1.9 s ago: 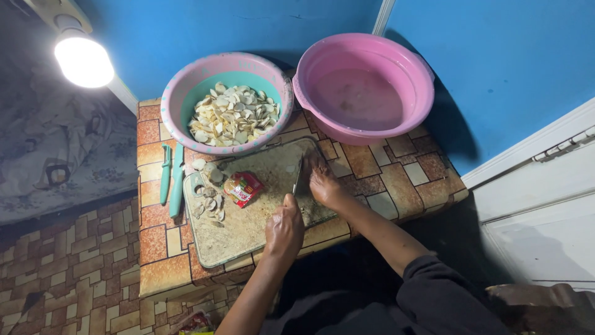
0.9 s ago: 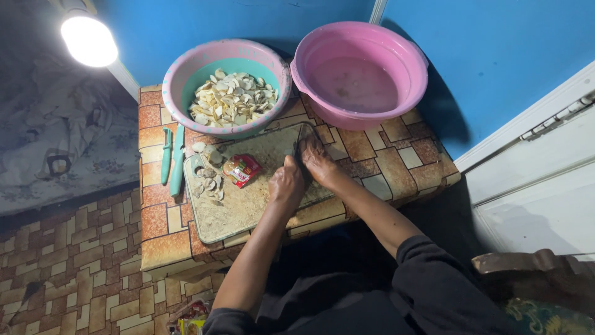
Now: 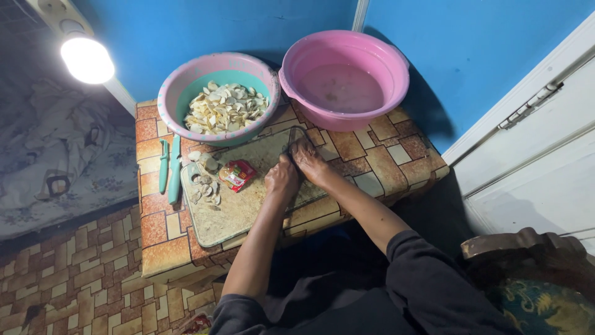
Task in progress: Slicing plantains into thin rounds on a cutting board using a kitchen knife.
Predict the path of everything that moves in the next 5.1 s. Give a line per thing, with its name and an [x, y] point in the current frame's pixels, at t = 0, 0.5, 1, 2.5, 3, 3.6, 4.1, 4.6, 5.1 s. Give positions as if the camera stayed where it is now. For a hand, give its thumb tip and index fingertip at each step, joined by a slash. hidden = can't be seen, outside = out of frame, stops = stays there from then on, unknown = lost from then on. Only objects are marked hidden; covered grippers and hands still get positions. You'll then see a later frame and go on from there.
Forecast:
large dark-bladed kitchen knife: [289, 147] [288, 144] [289, 159] [288, 156] [290, 160] [292, 150] [287, 148] [290, 163] [295, 153]
peeled plantain piece: [297, 140] [298, 141] [301, 152] [301, 144] [300, 148] [299, 142] [299, 144] [300, 147] [303, 143]
left hand: [292, 168]/[286, 167] [292, 167]/[283, 163] [286, 193]/[283, 184] [296, 185]/[286, 179] [286, 195]/[283, 187] [289, 172]/[287, 172] [289, 176]/[282, 170] [283, 196]/[284, 190] [296, 179]/[287, 175]
right hand: [294, 142]/[296, 146] [295, 143]/[298, 143] [303, 162]/[306, 164] [299, 148]/[303, 146] [300, 161]/[304, 151] [297, 145]/[298, 145] [304, 154]/[306, 153] [300, 143]/[300, 156] [303, 150]/[305, 148]

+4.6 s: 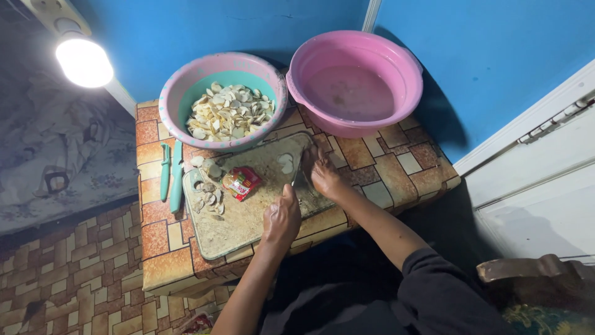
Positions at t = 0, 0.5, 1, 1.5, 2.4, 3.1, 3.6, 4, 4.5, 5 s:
large dark-bladed kitchen knife: [297, 172] [301, 160] [301, 157] [298, 157] [301, 169] [294, 163] [298, 172] [301, 161] stops
left hand: [289, 207]/[290, 201] [302, 188]/[293, 183] [298, 179]/[296, 178] [301, 187]/[290, 177] [298, 197]/[292, 190] [300, 197]/[288, 185] [292, 206]/[289, 196] [300, 194]/[292, 184] [302, 184]/[294, 180] [307, 191]/[290, 178]
right hand: [309, 153]/[308, 167] [310, 157]/[312, 155] [312, 155]/[310, 156] [312, 152]/[315, 158] [308, 160]/[314, 150] [304, 168]/[301, 159] [316, 170]/[302, 157] [308, 180]/[305, 162] [306, 165]/[305, 155] [299, 162]/[299, 149]

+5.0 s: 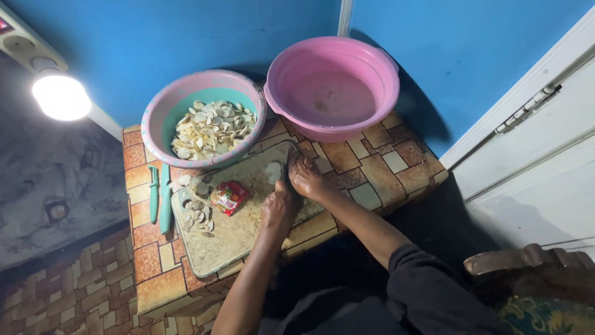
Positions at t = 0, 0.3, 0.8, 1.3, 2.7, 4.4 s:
left hand: [299, 198]/[281, 186] [288, 203]/[275, 192] [281, 214]/[277, 203] [293, 199]/[281, 189] [281, 216]/[280, 210] [288, 213]/[277, 196]
right hand: [290, 169]/[289, 156] [287, 188]/[303, 176] [300, 177]/[304, 179] [292, 173]/[294, 160] [304, 173]/[294, 163] [307, 175]/[298, 163]

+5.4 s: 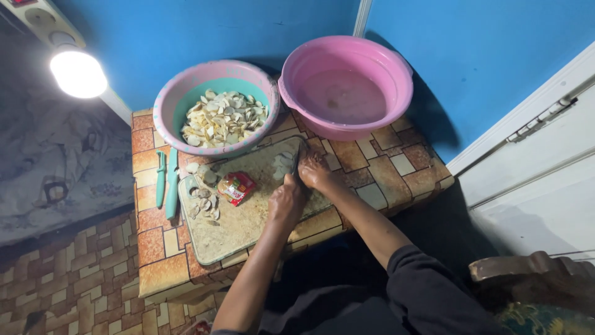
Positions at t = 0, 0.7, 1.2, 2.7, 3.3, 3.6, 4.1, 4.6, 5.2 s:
large dark-bladed kitchen knife: [297, 164] [286, 170] [292, 175] [297, 177] [299, 173] [299, 169] [301, 168] [293, 170] [262, 209]
peeled plantain piece: [304, 156] [300, 162] [305, 168] [305, 167] [306, 166] [305, 165] [305, 167] [316, 159] [297, 158]
left hand: [305, 191]/[293, 184] [293, 203]/[281, 193] [291, 211]/[289, 201] [291, 216]/[288, 195] [298, 203]/[293, 199] [299, 202]/[293, 195] [299, 190]/[298, 191] [294, 200]/[292, 185] [267, 239]/[267, 232]
right hand: [305, 176]/[299, 159] [298, 176]/[305, 158] [311, 164]/[309, 161] [306, 167]/[309, 163] [305, 168]/[308, 163] [305, 167]/[309, 163] [308, 169]/[312, 164] [312, 171]/[317, 156] [292, 173]/[297, 150]

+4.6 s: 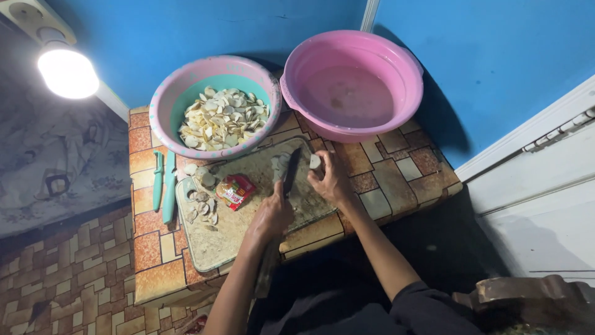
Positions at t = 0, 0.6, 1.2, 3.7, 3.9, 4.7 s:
large dark-bladed kitchen knife: [290, 175] [257, 215] [255, 223] [245, 220] stops
peeled plantain piece: [315, 162] [295, 160] [292, 151] [298, 164] stops
left hand: [290, 206]/[288, 190] [261, 247]/[261, 239] [262, 254]/[260, 245] [257, 244]/[251, 239] stops
right hand: [311, 174]/[316, 159] [290, 175]/[295, 151] [292, 160]/[294, 149] [305, 161]/[307, 161] [297, 162]/[285, 168] [267, 115]/[267, 110]

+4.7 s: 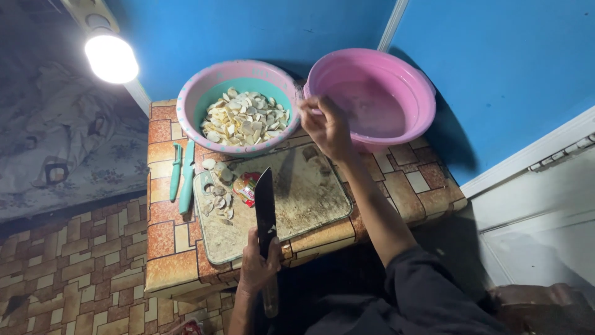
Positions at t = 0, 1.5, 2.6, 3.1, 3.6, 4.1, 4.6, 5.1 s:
large dark-bladed kitchen knife: [266, 214] [309, 192] [312, 184] [304, 189] [312, 193] [310, 187] [308, 196] [312, 189]
left hand: [275, 239]/[269, 234] [301, 231]/[300, 221] [303, 217]/[300, 209] [298, 233]/[297, 217] [299, 230]/[300, 225] [305, 221]/[297, 210] [296, 234]/[297, 225] [297, 224]/[299, 220]
right hand: [301, 115]/[302, 110] [321, 178]/[325, 175] stops

